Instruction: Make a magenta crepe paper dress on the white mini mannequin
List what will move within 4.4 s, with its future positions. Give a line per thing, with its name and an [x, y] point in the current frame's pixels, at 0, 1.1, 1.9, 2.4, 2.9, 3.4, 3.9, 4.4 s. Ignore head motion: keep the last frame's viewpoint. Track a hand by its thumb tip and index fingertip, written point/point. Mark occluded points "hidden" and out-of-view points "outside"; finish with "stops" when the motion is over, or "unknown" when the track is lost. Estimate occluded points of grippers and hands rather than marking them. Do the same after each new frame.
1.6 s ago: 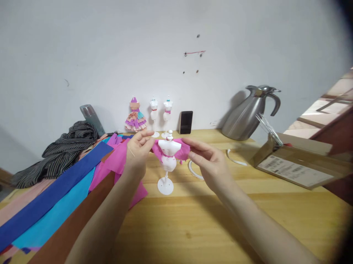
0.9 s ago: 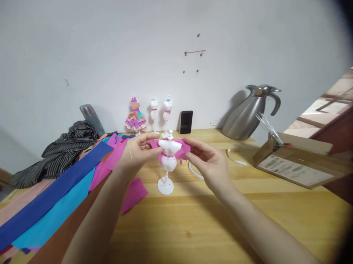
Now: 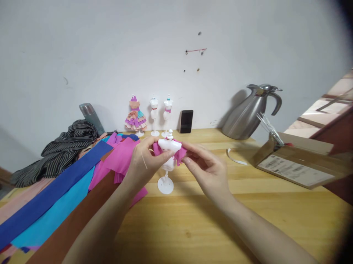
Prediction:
white mini mannequin on a stand: [168, 162] [168, 161] [170, 161] [171, 161] [171, 162] [171, 161] [175, 169] [173, 167]
left hand: [173, 152]/[167, 144] [173, 150]/[160, 132] [167, 151]/[163, 136] [170, 155]/[172, 150] [176, 157]/[171, 154] [175, 154]/[173, 153] [176, 151]/[175, 159] [176, 150]/[172, 159]
right hand: [185, 157]/[180, 144] [182, 163]/[186, 141] [185, 153]/[189, 149] [180, 153]/[184, 152] [177, 154]/[180, 153] [176, 151]/[178, 152] [177, 152]/[183, 159] [175, 155]/[179, 158]

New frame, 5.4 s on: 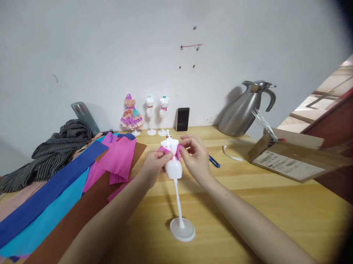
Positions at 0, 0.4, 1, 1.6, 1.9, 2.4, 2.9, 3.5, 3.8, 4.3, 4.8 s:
white mini mannequin on a stand: [174, 170] [176, 172] [169, 165] [169, 166] [170, 166] [171, 167] [172, 169] [171, 168] [170, 168] [170, 169] [175, 196]
magenta crepe paper bodice piece: [172, 153] [172, 155] [167, 150] [168, 150] [168, 150] [169, 152] [170, 153] [168, 152] [167, 152] [165, 156] [167, 177]
left hand: [175, 153]/[175, 160] [177, 154]/[177, 160] [169, 149]/[169, 155] [170, 149]/[169, 156] [171, 150]/[170, 157] [173, 152]/[172, 159] [174, 153]/[172, 160] [173, 152]/[171, 159] [172, 151]/[170, 159] [168, 152]/[171, 156] [176, 182]/[174, 179]
right hand: [182, 148]/[181, 147] [181, 149]/[181, 144] [180, 149]/[184, 146] [174, 151]/[178, 157] [175, 153]/[178, 157] [177, 152]/[182, 156] [175, 152]/[179, 157] [175, 155]/[170, 156] [173, 157]/[166, 156] [173, 160]/[165, 157] [177, 182]/[169, 180]

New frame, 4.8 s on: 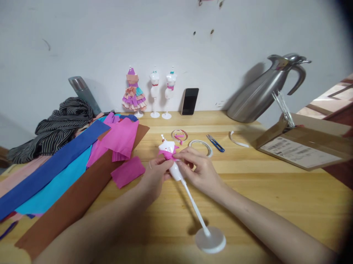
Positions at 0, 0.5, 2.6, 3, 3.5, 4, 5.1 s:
white mini mannequin on a stand: [177, 173] [175, 179] [189, 146] [197, 143] [185, 140] [190, 168] [194, 167]
magenta crepe paper bodice piece: [169, 155] [168, 162] [189, 139] [196, 141] [186, 134] [188, 147] [191, 144]
left hand: [179, 160]/[177, 158] [175, 167]/[176, 166] [192, 156]/[190, 158] [189, 148]/[196, 150] [181, 148]/[183, 148] [195, 155]/[193, 159] [201, 155]/[197, 159]
right hand: [179, 161]/[171, 159] [177, 173]/[170, 167] [181, 184]/[172, 194] [171, 181]/[167, 193] [184, 194]/[183, 209] [214, 142]/[212, 149] [202, 144]/[201, 153]

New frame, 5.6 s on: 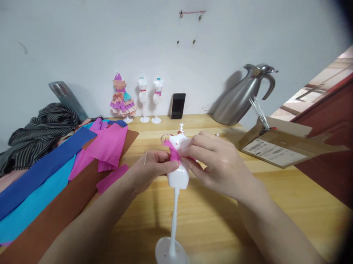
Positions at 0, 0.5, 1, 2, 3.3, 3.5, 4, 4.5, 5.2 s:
magenta crepe paper bodice piece: [174, 153] [174, 154] [173, 157] [176, 160] [177, 159] [178, 156] [177, 158] [177, 160] [178, 157]
left hand: [184, 165]/[180, 170] [184, 166]/[182, 171] [182, 170]/[179, 172] [186, 173]/[185, 174] [187, 168]/[185, 170] [186, 164]/[185, 165] [190, 169]/[183, 170] [192, 173]/[182, 173] [194, 171]/[186, 169]
right hand: [183, 154]/[182, 161] [182, 156]/[184, 164] [182, 158]/[183, 166] [186, 160]/[189, 168] [199, 159]/[184, 163] [200, 153]/[196, 161] [187, 161]/[187, 173] [187, 163]/[192, 177] [189, 156]/[192, 169]

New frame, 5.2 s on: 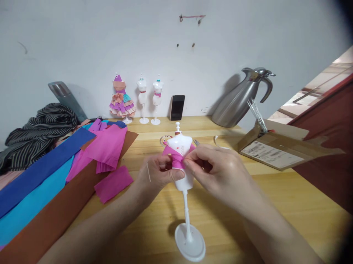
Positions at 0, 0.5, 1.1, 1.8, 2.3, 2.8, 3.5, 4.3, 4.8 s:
white mini mannequin on a stand: [184, 181] [184, 181] [180, 182] [181, 183] [179, 177] [177, 175] [176, 173] [173, 175] [173, 175]
magenta crepe paper bodice piece: [178, 159] [177, 159] [176, 161] [176, 161] [176, 154] [174, 152] [173, 152] [168, 154] [168, 153]
left hand: [193, 173]/[185, 171] [187, 168]/[183, 172] [184, 171]/[183, 167] [186, 173]/[184, 168] [180, 164]/[178, 163] [177, 162]/[174, 164] [176, 160]/[173, 163] [178, 163]/[175, 166] [179, 162]/[178, 161]
right hand: [188, 158]/[191, 171] [187, 158]/[190, 167] [184, 160]/[192, 171] [182, 161]/[197, 174] [194, 153]/[200, 164] [190, 150]/[193, 156] [190, 153]/[194, 161] [178, 159]/[180, 169] [181, 163]/[171, 166]

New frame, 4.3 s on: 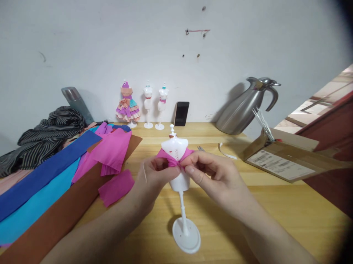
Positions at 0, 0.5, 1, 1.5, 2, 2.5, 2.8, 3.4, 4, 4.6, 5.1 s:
white mini mannequin on a stand: [180, 181] [180, 181] [180, 181] [182, 176] [183, 175] [184, 178] [182, 173] [174, 158] [177, 161] [173, 165] [172, 167]
magenta crepe paper bodice piece: [175, 160] [175, 159] [175, 159] [174, 154] [178, 155] [179, 157] [178, 155] [176, 147] [181, 148] [177, 153] [175, 155]
left hand: [184, 170]/[181, 172] [186, 169]/[184, 167] [185, 168]/[183, 171] [185, 171]/[186, 169] [177, 170]/[188, 162] [180, 172]/[184, 168] [179, 169]/[185, 161] [176, 161]/[162, 151] [162, 147]/[156, 140] [157, 152]/[166, 145] [157, 154]/[164, 145]
right hand: [185, 165]/[186, 176] [188, 170]/[177, 172] [191, 170]/[174, 168] [193, 168]/[180, 162] [193, 161]/[185, 159] [191, 162]/[179, 163] [194, 159]/[186, 160] [175, 164]/[168, 151] [172, 163]/[169, 153] [168, 170]/[168, 160] [166, 170]/[166, 163]

